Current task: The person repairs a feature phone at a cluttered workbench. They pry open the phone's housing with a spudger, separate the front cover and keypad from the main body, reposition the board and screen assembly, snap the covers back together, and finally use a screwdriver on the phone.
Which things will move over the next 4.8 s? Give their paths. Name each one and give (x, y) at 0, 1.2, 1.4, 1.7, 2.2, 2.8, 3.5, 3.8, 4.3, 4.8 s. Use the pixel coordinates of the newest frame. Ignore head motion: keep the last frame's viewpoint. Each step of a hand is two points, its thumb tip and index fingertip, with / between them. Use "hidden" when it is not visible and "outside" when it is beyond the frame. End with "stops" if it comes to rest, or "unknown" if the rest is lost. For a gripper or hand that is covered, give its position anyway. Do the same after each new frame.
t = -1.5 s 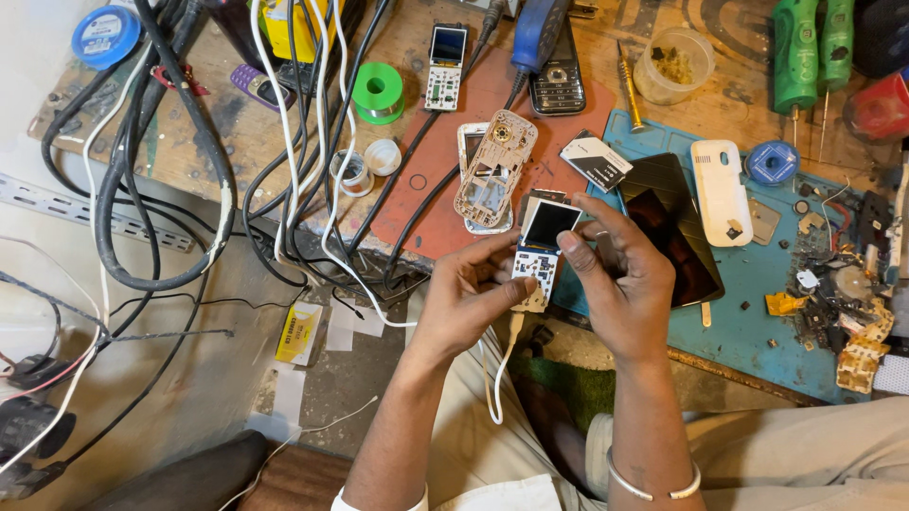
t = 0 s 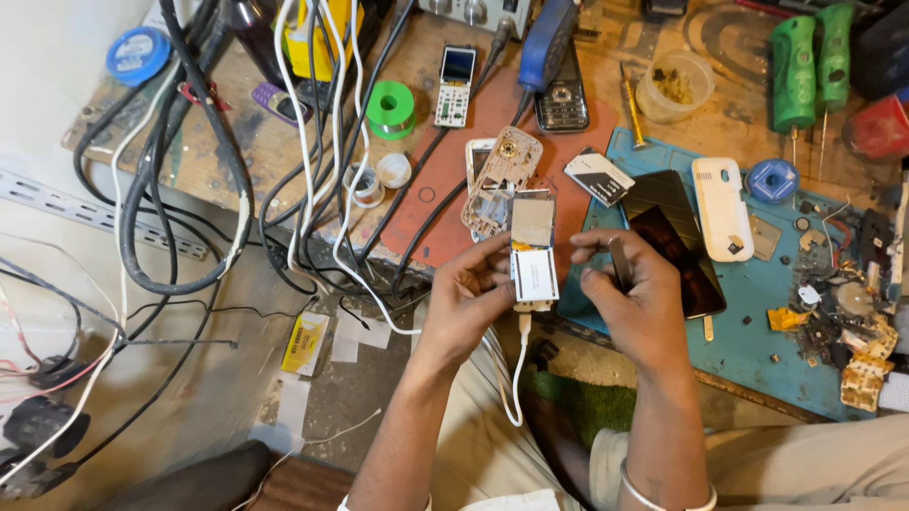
phone circuit board with screen: (533, 255) (532, 245) (536, 243) (557, 243) (535, 237) (459, 270) (400, 258) (366, 254) (382, 273) (440, 289)
black phone battery: hidden hidden (504, 240) (481, 222) (444, 177) (437, 186) stops
metal tweezers: (621, 264) (566, 248) (559, 240) (549, 229) (560, 240) (574, 254) stops
white charging cable: (513, 386) (519, 375) (513, 375) (470, 334) (515, 373) (376, 298) (337, 271) (425, 306) (404, 370) hidden
left hand: (517, 287)/(518, 232) (519, 280)/(506, 222) (518, 279)/(499, 223) (485, 251)/(454, 202) (438, 181)/(417, 145) (466, 298)/(473, 236) (386, 279)/(399, 225) (349, 275)/(367, 222) (374, 294)/(387, 241) (427, 284)/(416, 259)
right hand: (584, 274)/(580, 242) (571, 257)/(563, 242) (549, 271)/(545, 251) (567, 262)/(556, 250) (552, 255)/(536, 239) (502, 287)/(512, 254) (455, 318)/(458, 298) (459, 323)/(467, 305) (454, 340)/(464, 279) (476, 306)/(453, 282)

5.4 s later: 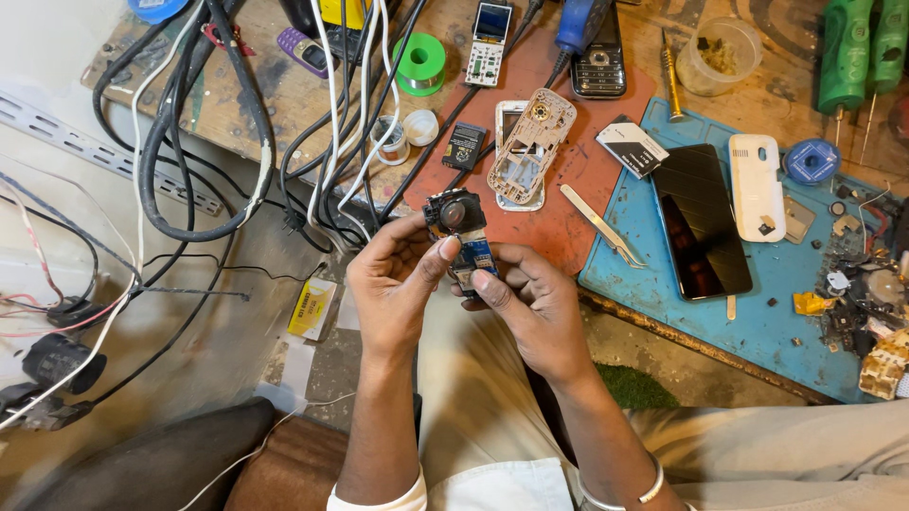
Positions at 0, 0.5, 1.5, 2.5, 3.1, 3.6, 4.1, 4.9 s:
phone circuit board with screen: (466, 244) (462, 245) (593, 213) (591, 208) (613, 196) (604, 205) (559, 220) (551, 236)
beige inner phone housing: (533, 145) (533, 145) (533, 145) (533, 145) (536, 129) (511, 186) (517, 211) (524, 226)
left hand: (451, 245)/(431, 207) (430, 241)/(426, 214) (188, 276)/(238, 239) (241, 281)/(304, 290) (546, 146)/(514, 95) (502, 188)/(499, 161) (494, 219)/(492, 166) (529, 254)/(518, 189)
right hand: (483, 277)/(474, 254) (479, 283)/(472, 256) (612, 235)/(602, 211) (592, 232)/(608, 209) (632, 207)/(623, 182) (624, 221)/(610, 193) (548, 253)/(580, 199) (557, 252)/(572, 232)

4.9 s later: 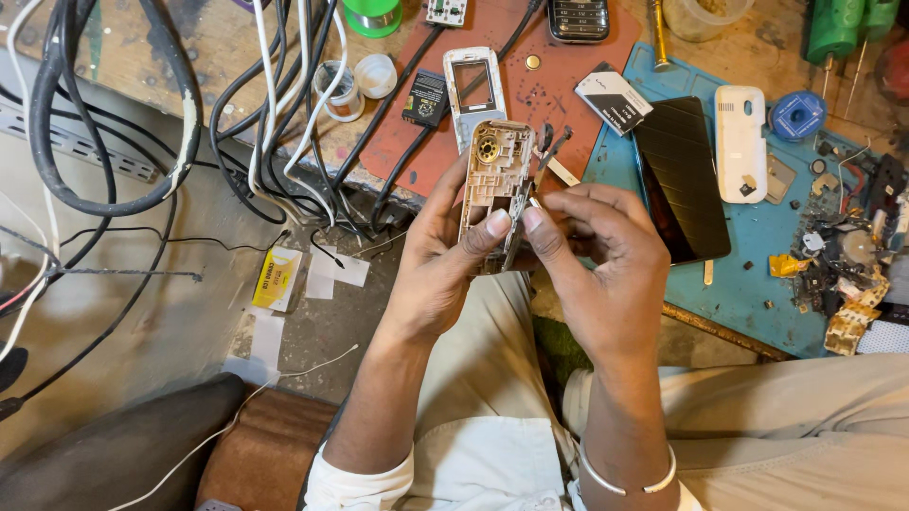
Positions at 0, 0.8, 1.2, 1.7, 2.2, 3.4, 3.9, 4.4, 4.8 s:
phone circuit board with screen: (525, 202) (594, 183) (527, 231) (522, 230) (508, 216) (454, 222) (444, 222) (459, 224) (453, 235)
beige inner phone housing: (496, 192) (491, 205) (498, 214) (504, 215) (505, 212) (451, 209) (444, 209) (457, 211) (451, 221)
left hand: (501, 223)/(488, 149) (439, 185)/(504, 171) (395, 186)/(515, 167) (464, 232)/(518, 172) (483, 252)/(507, 164) (482, 232)/(466, 193) (473, 229)/(452, 190) (488, 239)/(484, 207) (482, 247)/(478, 213)
right hand: (532, 219)/(548, 197) (610, 180)/(607, 171) (519, 250)/(589, 147) (505, 256)/(553, 168) (513, 238)/(568, 162) (523, 234)/(523, 208) (520, 241)/(523, 209) (519, 242)/(514, 214) (520, 250)/(512, 229)

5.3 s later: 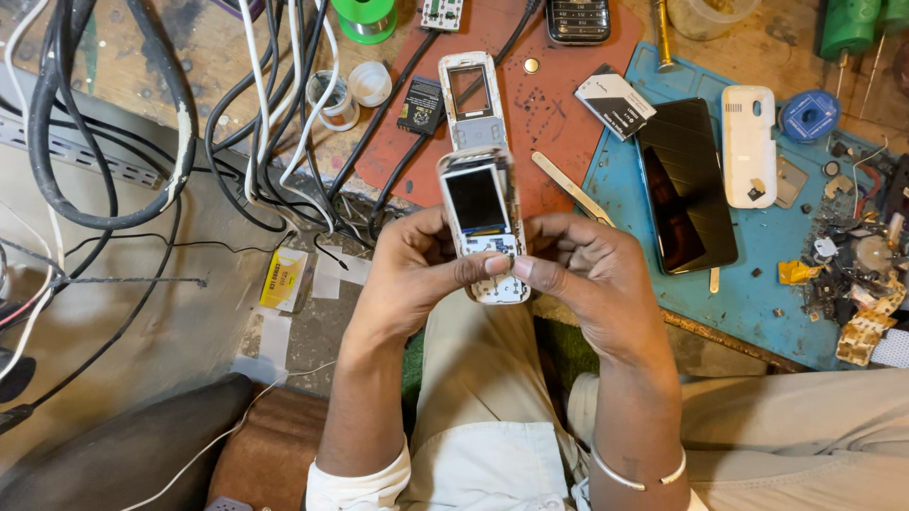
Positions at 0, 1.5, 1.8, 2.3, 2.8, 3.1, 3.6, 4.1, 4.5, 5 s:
phone circuit board with screen: (484, 233) (471, 245) (463, 246) (521, 200) (512, 198) (500, 194) (475, 215) (471, 213) (474, 212) (512, 231)
beige inner phone housing: (484, 224) (468, 233) (461, 236) (518, 189) (510, 188) (497, 183) (476, 202) (474, 197) (471, 195) (510, 207)
left hand: (496, 267)/(497, 231) (498, 266)/(497, 247) (494, 270)/(495, 252) (495, 265)/(491, 217) (493, 257)/(487, 219) (486, 256)/(480, 217) (476, 257)/(482, 222) (469, 250)/(478, 207) (478, 246)/(478, 207) (493, 261)/(501, 221)
right hand: (524, 267)/(520, 236) (520, 268)/(522, 245) (515, 273)/(521, 252) (549, 233)/(540, 209) (541, 250)/(534, 219) (533, 258)/(530, 213) (544, 264)/(531, 234) (539, 261)/(542, 229) (526, 268)/(536, 232) (548, 262)/(564, 241)

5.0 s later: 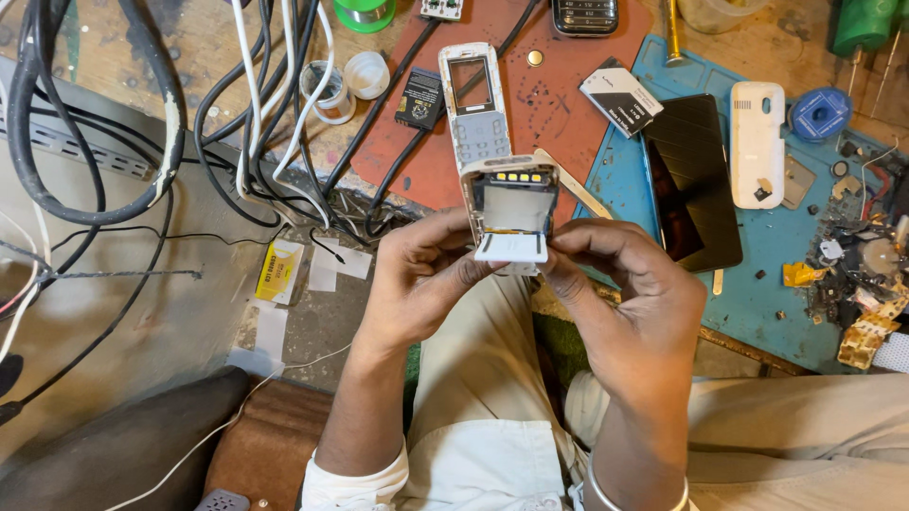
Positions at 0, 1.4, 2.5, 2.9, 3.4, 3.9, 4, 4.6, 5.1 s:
phone circuit board with screen: (513, 230) (469, 238) (504, 196) (498, 198) (463, 203) (448, 215) (443, 219) (429, 222) (431, 221)
beige inner phone housing: (511, 206) (466, 226) (501, 189) (495, 191) (461, 196) (445, 208) (441, 212) (429, 214) (430, 212)
left hand: (492, 261)/(501, 219) (495, 261)/(493, 239) (501, 262)/(505, 239) (503, 262)/(495, 216) (489, 233)/(487, 217) (481, 236)/(481, 224) (478, 239)/(478, 219) (470, 237)/(469, 207) (480, 240)/(474, 208)
right hand: (549, 262)/(566, 242) (526, 266)/(532, 230) (570, 232)/(585, 201) (551, 236)/(564, 219) (511, 250)/(519, 226) (505, 257)/(509, 237) (503, 261)/(505, 239) (501, 261)/(506, 233) (506, 257)/(507, 232)

